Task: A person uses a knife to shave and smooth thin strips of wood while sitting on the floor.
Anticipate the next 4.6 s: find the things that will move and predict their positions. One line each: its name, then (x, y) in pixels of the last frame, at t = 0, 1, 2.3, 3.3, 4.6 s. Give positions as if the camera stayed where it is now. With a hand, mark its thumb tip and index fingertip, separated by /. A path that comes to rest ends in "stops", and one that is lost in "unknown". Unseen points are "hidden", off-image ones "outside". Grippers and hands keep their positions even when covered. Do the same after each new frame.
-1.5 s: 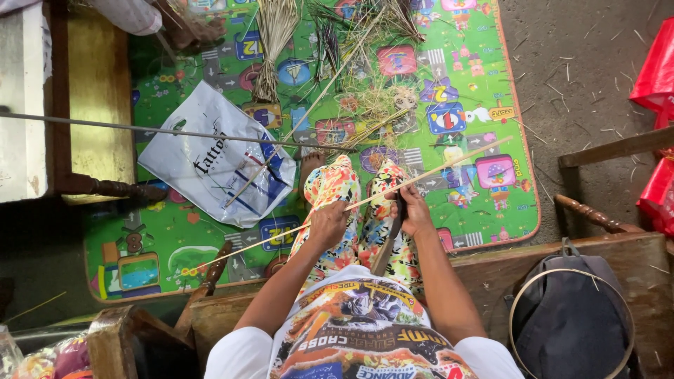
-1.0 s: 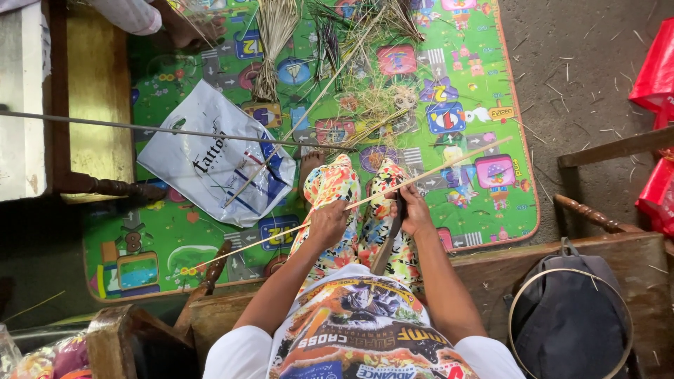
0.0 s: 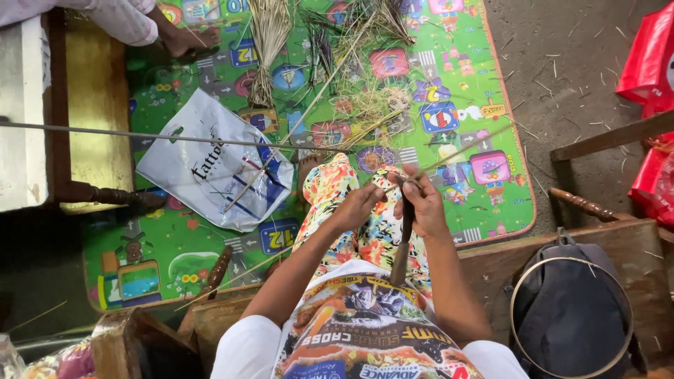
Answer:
long thin wood strip: (356, 203) (380, 167) (276, 204) (263, 110) (400, 151)
long dark knife: (405, 230) (403, 215) (522, 189) (423, 202) (394, 207)
left hand: (382, 190)/(386, 199) (370, 176)/(364, 179) (258, 208)/(256, 210) (266, 106)/(269, 110) (362, 162)/(361, 164)
right hand: (404, 184)/(404, 169) (381, 173)/(382, 163) (528, 136)/(533, 133) (423, 154)/(422, 149) (386, 156)/(384, 150)

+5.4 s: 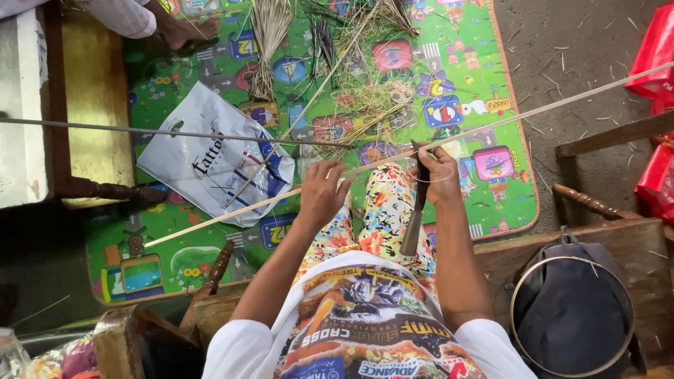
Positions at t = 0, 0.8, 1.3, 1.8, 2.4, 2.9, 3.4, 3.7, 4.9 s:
long thin wood strip: (409, 154) (387, 147) (381, 145) (403, 153) (412, 149) (422, 151) (427, 156) (419, 152) (365, 189)
long dark knife: (419, 198) (440, 209) (453, 206) (423, 193) (410, 224) (430, 209) (482, 189) (465, 189) (559, 196)
left hand: (350, 178)/(347, 166) (341, 181)/(338, 181) (341, 182)/(344, 186) (359, 183)/(362, 198) (371, 184)/(369, 186) (356, 196)/(356, 199) (296, 223)/(296, 226) (312, 201)/(317, 213) (276, 209)/(283, 215)
right hand: (420, 150)/(418, 144) (428, 162)/(427, 166) (453, 163)/(449, 162) (424, 143)/(424, 133) (386, 182)/(385, 166) (411, 171)/(413, 154) (476, 137)/(481, 123) (456, 137)/(461, 123) (580, 140)/(590, 132)

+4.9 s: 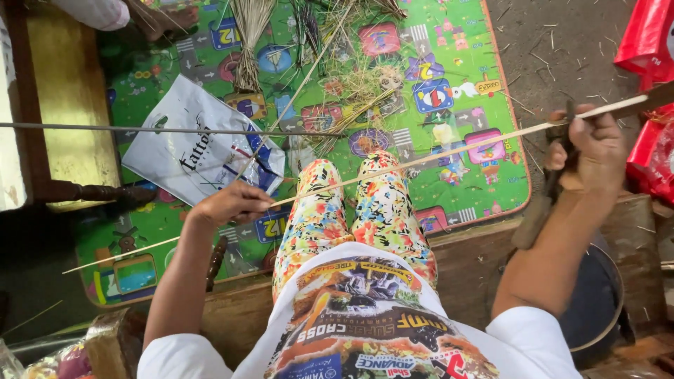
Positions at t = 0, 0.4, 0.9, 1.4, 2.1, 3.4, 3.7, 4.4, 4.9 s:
long thin wood strip: (356, 180) (337, 168) (340, 176) (378, 161) (288, 188) (263, 196) (300, 185) (338, 178) (321, 183)
long dark knife: (552, 179) (560, 189) (478, 178) (438, 199) (578, 185) (573, 191) (484, 184) (419, 204) (451, 192)
left hand: (266, 205)/(275, 210) (252, 200)/(264, 207) (318, 176)/(311, 197) (354, 171)/(357, 175) (269, 192)/(273, 200) (271, 195)/(276, 202) (307, 183)/(311, 189) (383, 163)/(383, 166) (361, 172)/(363, 173)
right hand: (572, 121)/(582, 112) (587, 120)/(601, 109) (487, 119)/(492, 108) (425, 154)/(429, 140) (621, 116)/(637, 112) (608, 123)/(618, 122) (487, 132)/(492, 118) (400, 162)/(403, 147) (437, 147)/(443, 133)

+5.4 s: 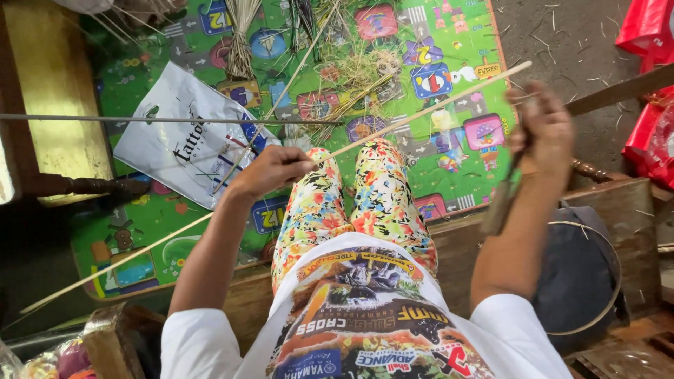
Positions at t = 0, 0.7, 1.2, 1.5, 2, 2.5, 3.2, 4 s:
long thin wood strip: (279, 180) (338, 164) (296, 184) (269, 183) (310, 177) (267, 178) (314, 181) (288, 187)
long dark knife: (513, 171) (418, 193) (490, 176) (504, 176) (440, 189) (561, 173) (455, 183) (448, 186)
left hand: (311, 165)/(311, 177) (385, 145)/(383, 148) (346, 167)/(347, 169) (332, 158)/(329, 171) (358, 158)/(361, 164) (311, 167)/(315, 174) (373, 159)/(374, 163) (358, 158)/(360, 160)
right hand: (525, 103)/(531, 88) (400, 146)/(402, 134) (488, 123)/(496, 111) (512, 110)/(521, 96) (426, 146)/(433, 130) (598, 101)/(609, 103) (445, 133)/(450, 120) (437, 139)/(440, 120)

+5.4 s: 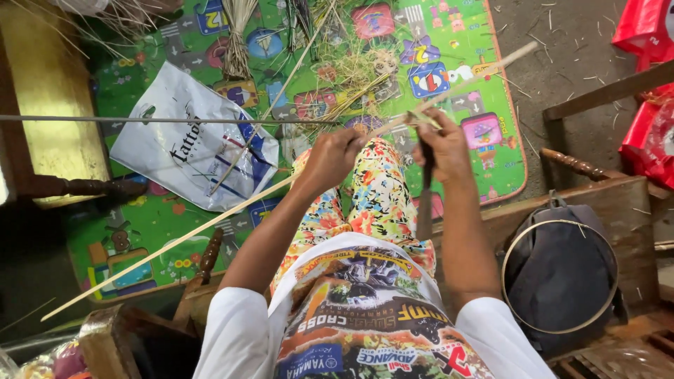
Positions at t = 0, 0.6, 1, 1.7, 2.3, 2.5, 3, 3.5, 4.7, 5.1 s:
long thin wood strip: (291, 179) (338, 165) (340, 166) (271, 199) (294, 182) (298, 187) (285, 198) (268, 193) (335, 108) (403, 101)
long dark knife: (427, 177) (408, 187) (432, 176) (518, 157) (404, 180) (401, 178) (460, 155) (531, 147) (385, 154) (423, 141)
left hand: (363, 146)/(362, 149) (365, 154)/(370, 152) (356, 162)/(364, 158) (265, 203)/(279, 198) (351, 151)/(350, 145) (362, 143)/(358, 145) (322, 182)/(320, 186) (255, 202)/(258, 195) (327, 113)/(325, 110) (326, 139)/(321, 149)
right hand: (421, 127)/(427, 116) (390, 139)/(390, 124) (421, 124)/(419, 112) (528, 99)/(530, 92) (385, 130)/(382, 115) (378, 136)/(377, 126) (462, 100)/(462, 97) (546, 86)/(542, 82) (379, 100)/(380, 105) (432, 89)/(434, 93)

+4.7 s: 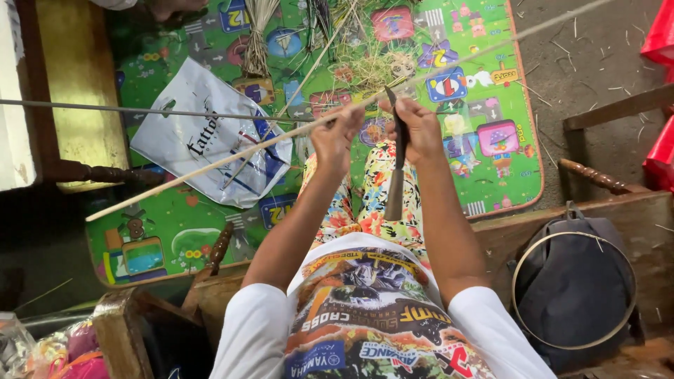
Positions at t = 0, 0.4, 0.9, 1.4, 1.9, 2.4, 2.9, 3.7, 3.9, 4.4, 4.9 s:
long thin wood strip: (353, 108) (422, 104) (396, 122) (404, 127) (389, 144) (349, 155) (338, 169) (297, 184) (277, 187) (339, 156) (331, 173)
long dark knife: (400, 156) (439, 145) (399, 186) (445, 162) (511, 139) (416, 174) (438, 163) (543, 136) (579, 137) (395, 176) (444, 157)
left hand: (345, 113)/(344, 110) (343, 138)/(337, 148) (367, 147)/(368, 152) (344, 174)/(345, 176) (278, 200)/(287, 203) (364, 156)/(358, 153) (344, 167)/(343, 171) (231, 212)/(238, 213) (204, 215)/(212, 219) (363, 142)/(360, 147) (325, 178)/(327, 180)
right hand: (398, 102)/(398, 106) (452, 93)/(453, 97) (379, 139)/(383, 131) (430, 110)/(432, 104) (512, 81)/(511, 77) (399, 126)/(403, 119) (427, 111)/(430, 107) (554, 75)/(547, 75) (604, 75)/(610, 70) (372, 132)/(371, 123) (436, 108)/(435, 101)

